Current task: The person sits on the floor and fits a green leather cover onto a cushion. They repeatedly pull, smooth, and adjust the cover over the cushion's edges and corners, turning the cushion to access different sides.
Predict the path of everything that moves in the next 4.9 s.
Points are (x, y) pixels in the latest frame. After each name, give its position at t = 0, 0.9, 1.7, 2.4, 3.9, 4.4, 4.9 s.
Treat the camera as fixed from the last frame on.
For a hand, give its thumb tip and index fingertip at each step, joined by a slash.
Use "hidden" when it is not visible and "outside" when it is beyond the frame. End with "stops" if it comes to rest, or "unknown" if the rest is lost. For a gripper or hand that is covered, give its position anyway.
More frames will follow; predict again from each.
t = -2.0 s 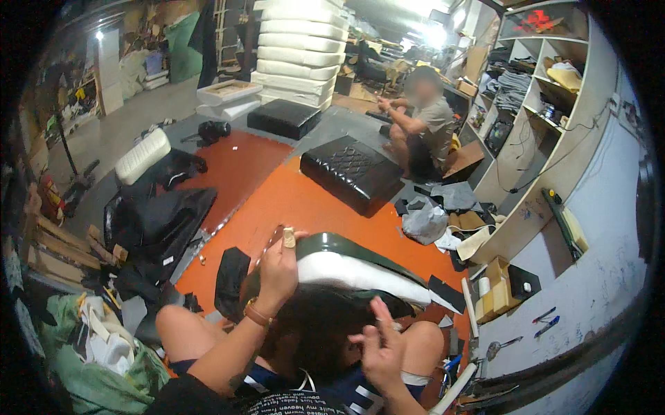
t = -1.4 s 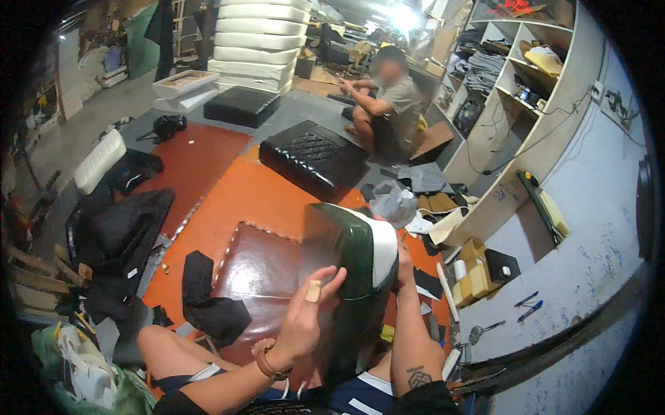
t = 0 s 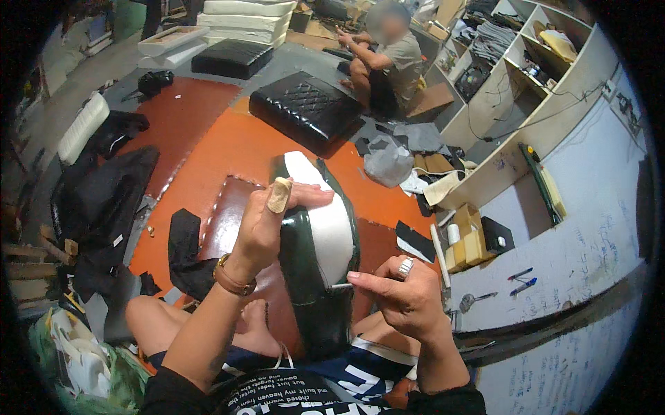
foam cushion with green leather cover: (317, 249) (314, 245) (313, 239) (332, 221) (297, 233) (290, 238) (297, 249)
thin metal rod tool: (342, 285) (329, 262) (318, 241) (359, 211) (334, 248) (329, 237) (344, 253)
left hand: (276, 183)/(325, 201) (266, 188)/(319, 205) (261, 187)/(308, 175) (293, 167)/(322, 158) (303, 302)/(332, 214) (323, 289)/(318, 201) (295, 277)/(282, 190)
right hand: (372, 288)/(362, 279) (338, 262)/(332, 248) (319, 250)/(321, 221) (355, 216)/(362, 183) (333, 257)/(341, 226) (334, 240)/(339, 215) (511, 163)/(506, 157)

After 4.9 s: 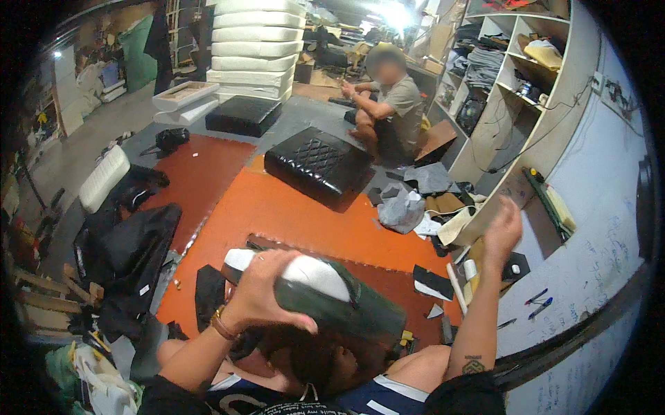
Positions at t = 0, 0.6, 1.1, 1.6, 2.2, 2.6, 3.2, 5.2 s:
foam cushion with green leather cover: (317, 306) (251, 282) (249, 293) (283, 278) (282, 279) (270, 266) (279, 270) (292, 279)
thin metal rod tool: (361, 304) (369, 307) (386, 297) stops
left hand: (317, 329)/(302, 257) (165, 233)/(176, 259) (156, 254)/(174, 272) (219, 305)/(244, 318) (210, 309)/(238, 318) (204, 315)/(234, 317) (222, 297)/(227, 303) (207, 296)/(209, 295)
right hand: (508, 200)/(503, 195) (373, 314)/(370, 310) (326, 325)/(326, 338) (342, 278)/(355, 275) (276, 219)/(284, 212) (235, 294)/(234, 274) (273, 224)/(273, 219) (303, 203)/(318, 185)

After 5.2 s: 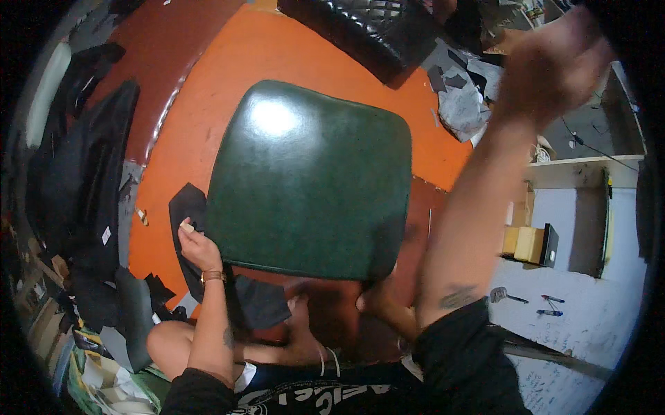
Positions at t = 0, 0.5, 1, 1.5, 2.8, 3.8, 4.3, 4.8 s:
foam cushion with green leather cover: (312, 182) (312, 173) (312, 176) (312, 175) (311, 177) (305, 179) (310, 186) (357, 289)
left hand: (186, 226)/(189, 218) (282, 207)/(267, 184) (289, 238)/(280, 216) (281, 236)/(277, 219) (285, 235)/(279, 221) (200, 222)/(212, 215) (184, 228)/(217, 213) (310, 343)/(240, 310)
right hand: (387, 90)/(428, 63) (308, 238)/(318, 215) (537, 15)/(582, 33) (310, 202)/(324, 173) (338, 258)/(355, 240) (343, 250)/(356, 231) (408, 227)/(392, 228) (395, 281)/(418, 251)

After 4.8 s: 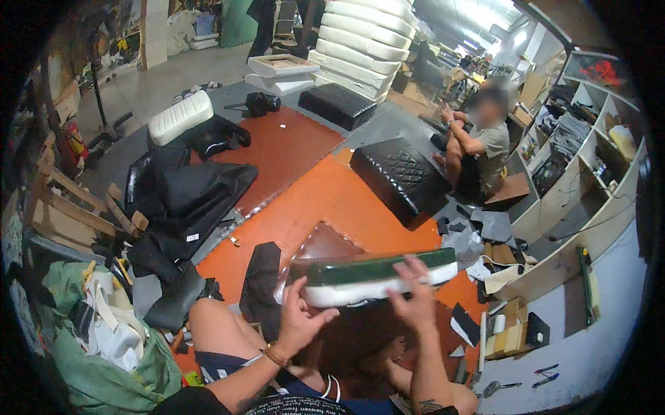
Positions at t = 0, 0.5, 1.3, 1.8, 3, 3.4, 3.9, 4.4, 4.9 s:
foam cushion with green leather cover: (369, 280) (369, 283) (388, 287) (392, 264) (370, 250) (367, 253) (369, 245) (371, 240) (365, 244)
thin metal rod tool: (424, 323) (424, 323) (424, 323) (424, 323) (367, 262) (364, 265) (347, 264) hidden hidden
left hand: (335, 311)/(308, 277) (327, 309)/(299, 265) (346, 343)/(321, 293) (348, 311)/(309, 265) (310, 237)/(337, 243) (313, 239)/(343, 247) (308, 234)/(333, 239) (304, 232)/(322, 236) (321, 238)/(334, 236)
right hand: (388, 293)/(399, 267) (349, 288)/(341, 275) (413, 377)/(407, 373) (422, 333)/(413, 325) (380, 272)/(376, 266) (376, 270)/(375, 264) (349, 266)/(359, 266) (328, 265)/(339, 264) (324, 271)/(335, 273)

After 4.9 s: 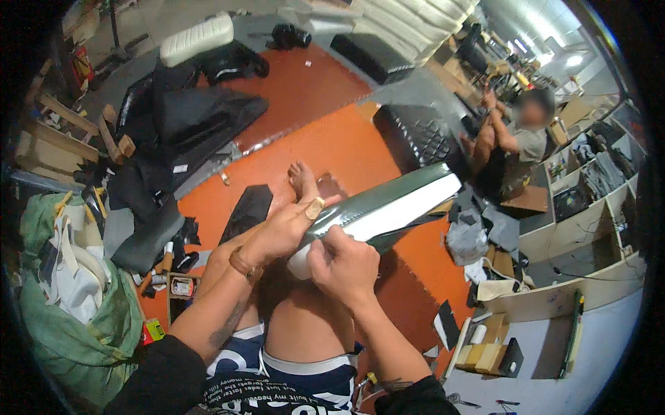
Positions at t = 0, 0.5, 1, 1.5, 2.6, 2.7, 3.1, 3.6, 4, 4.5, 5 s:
foam cushion with green leather cover: (374, 220) (382, 224) (376, 230) (378, 233) (371, 231) (375, 229) (380, 229) (368, 233) (370, 242) (374, 238) (385, 232)
thin metal rod tool: hidden hidden hidden hidden hidden hidden hidden hidden hidden (338, 283) (375, 246)
left hand: (321, 201)/(338, 199) (332, 244)/(340, 229) (289, 173)/(316, 175) (348, 223)/(364, 210) (301, 183)/(338, 192) (342, 217)/(366, 215) (346, 238)/(367, 229) (350, 229)/(370, 223) (346, 223)/(363, 220) (343, 225)/(359, 219) (342, 238)/(346, 216)
right hand: (316, 242)/(329, 248) (322, 269)/(336, 273) (334, 276)/(346, 279) (339, 289)/(350, 288) (324, 282)/(345, 280) (321, 283)/(345, 283) (317, 283)/(344, 288) (328, 284)/(337, 293) (281, 340)/(285, 335) (351, 298)/(353, 286) (380, 251)/(384, 249)

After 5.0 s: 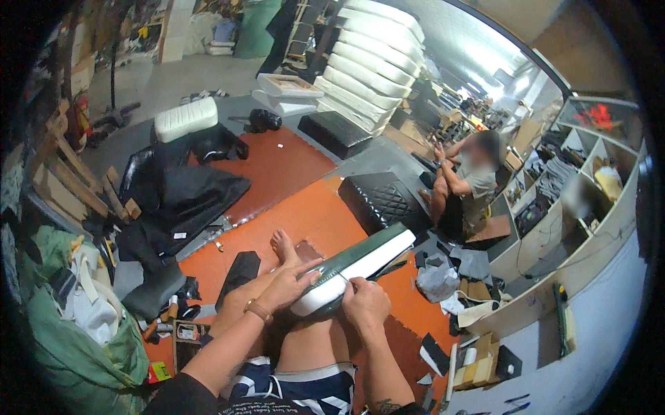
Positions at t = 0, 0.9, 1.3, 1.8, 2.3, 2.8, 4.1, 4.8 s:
foam cushion with green leather cover: (351, 270) (356, 270) (368, 280) (357, 317) (354, 318) (358, 322) (318, 298) (243, 316)
thin metal rod tool: (344, 278) (389, 277) (409, 276) (425, 319) hidden hidden (392, 260) (321, 307)
left hand: (319, 277)/(321, 262) (325, 286)/(313, 260) (351, 321)/(329, 277) (357, 373)/(363, 362) (392, 297)/(392, 257) (301, 323)/(304, 304) (266, 301)/(265, 290) (162, 243)/(190, 262)
right hand: (349, 284)/(353, 283) (337, 309)/(342, 305) (410, 283)/(404, 286) (415, 317)/(408, 324) (415, 320)/(410, 325) (428, 321)/(419, 324) (385, 262)/(376, 257) (316, 317)/(307, 310)

